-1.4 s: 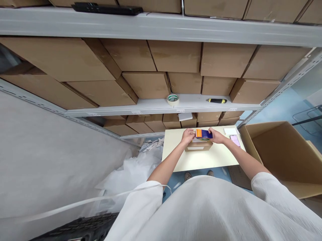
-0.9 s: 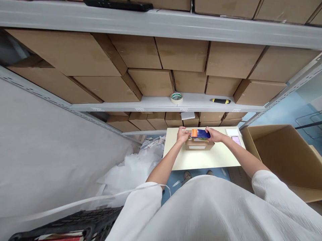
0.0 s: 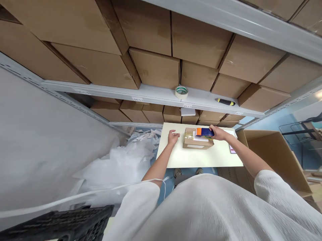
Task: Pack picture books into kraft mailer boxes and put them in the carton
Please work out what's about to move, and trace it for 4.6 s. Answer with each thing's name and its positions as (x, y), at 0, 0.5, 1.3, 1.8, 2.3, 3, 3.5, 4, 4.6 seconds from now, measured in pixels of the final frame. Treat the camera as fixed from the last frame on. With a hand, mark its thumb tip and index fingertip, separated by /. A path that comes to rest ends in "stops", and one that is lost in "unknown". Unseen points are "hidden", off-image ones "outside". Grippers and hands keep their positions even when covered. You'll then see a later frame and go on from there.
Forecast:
orange and blue tape dispenser: (205, 133) (204, 133) (205, 133) (223, 137) (227, 139) (216, 138) (214, 138) (227, 142) (209, 103)
left hand: (180, 133)/(176, 131) (184, 135)/(180, 132) (192, 141)/(192, 129) stops
right hand: (209, 137)/(211, 131) (208, 137)/(211, 132) (208, 137)/(207, 131) (229, 140)/(229, 137) (234, 142)/(232, 139) (223, 140)/(219, 135) (219, 140)/(215, 137) (228, 137)/(227, 142) (215, 109)/(213, 105)

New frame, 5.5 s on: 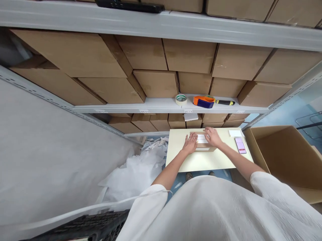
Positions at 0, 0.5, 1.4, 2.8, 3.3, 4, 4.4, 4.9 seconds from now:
white shipping label: (235, 133) (235, 133) (235, 133) (238, 128) (237, 128) (236, 129) (230, 128) (225, 127)
left hand: (197, 144)/(199, 135) (200, 150)/(200, 138) (234, 139)/(235, 135) (238, 131)/(238, 128) (238, 131)/(237, 128) (231, 130)/(233, 128) (225, 128)/(227, 126) (224, 128)/(225, 125)
right hand: (206, 134)/(203, 128) (206, 148)/(208, 138) (241, 139)/(240, 136) (241, 130)/(239, 128) (241, 130)/(239, 128) (246, 131)/(241, 130) (244, 134)/(241, 133) (244, 136)/(241, 135)

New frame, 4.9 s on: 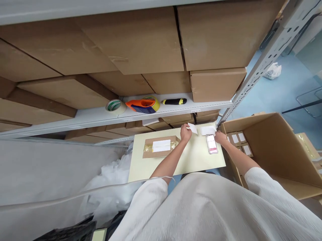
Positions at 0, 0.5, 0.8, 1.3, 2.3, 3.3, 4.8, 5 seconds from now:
small kraft mailer box: (161, 147) (161, 147) (161, 147) (161, 147) (161, 147) (161, 150) (170, 154) (186, 156)
white shipping label: (192, 128) (186, 132) (173, 136) (162, 146) (163, 147) (164, 147) (172, 152) (188, 154)
left hand: (188, 131)/(189, 127) (181, 133)/(181, 129) (162, 138)/(162, 134) (152, 147)/(151, 143) (153, 150)/(152, 148) (153, 152)/(157, 148) (160, 166)/(167, 145) (174, 166)/(184, 147)
right hand: (217, 136)/(215, 134) (193, 139)/(193, 132) (182, 137)/(183, 136) (167, 149)/(167, 146) (170, 145)/(171, 142) (168, 147)/(168, 144) (176, 167)/(176, 145) (191, 169)/(193, 150)

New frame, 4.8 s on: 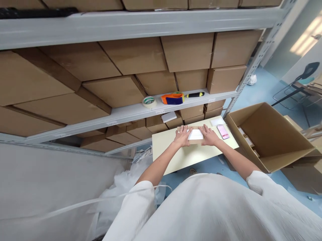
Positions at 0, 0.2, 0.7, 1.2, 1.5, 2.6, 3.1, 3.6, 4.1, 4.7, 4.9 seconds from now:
small kraft mailer box: (196, 135) (210, 132) (260, 134) (272, 136) (265, 138) (232, 131) (233, 130) (233, 131) (233, 131) hidden hidden
white shipping label: (196, 135) (210, 131) (260, 134) (272, 137) (265, 138) (232, 132) (232, 131) (233, 131) (233, 131) hidden hidden
left hand: (189, 146)/(193, 127) (202, 141)/(209, 124) (250, 141)/(263, 125) (260, 139)/(275, 128) (255, 139)/(268, 132) (230, 136)/(232, 134) (232, 133)/(232, 133) (244, 129)/(244, 130) (249, 129)/(251, 129) (238, 134)/(239, 130) (223, 137)/(223, 132)
right hand: (202, 145)/(199, 127) (215, 143)/(215, 126) (262, 148)/(272, 130) (270, 146)/(284, 134) (263, 146)/(275, 136) (232, 138)/(237, 134) (236, 139)/(236, 136) (251, 138)/(251, 136) (261, 143)/(258, 140) (250, 136)/(246, 132) (233, 135)/(229, 132)

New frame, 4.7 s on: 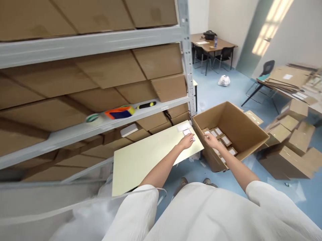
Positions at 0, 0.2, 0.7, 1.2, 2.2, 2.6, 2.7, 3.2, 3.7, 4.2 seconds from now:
small pink picture book: hidden hidden hidden hidden hidden hidden hidden hidden outside (117, 171)
left hand: (192, 140)/(195, 135) (175, 146)/(178, 140) (112, 184)/(114, 175) outside outside outside outside unknown
right hand: (206, 139)/(203, 136) (189, 141)/(185, 139) (128, 170)/(123, 171) (61, 240)/outside outside outside outside unknown

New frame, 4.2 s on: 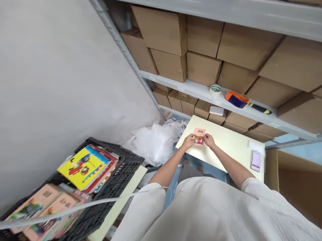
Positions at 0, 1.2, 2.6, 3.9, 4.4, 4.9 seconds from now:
small pink picture book: (199, 136) (200, 135) (198, 134) (195, 129) (195, 123) (194, 122)
right hand: (202, 136)/(202, 137) (204, 138)/(205, 138) (200, 137)/(203, 136) (194, 142)/(193, 135) (192, 138)/(192, 130) (195, 131)/(194, 127)

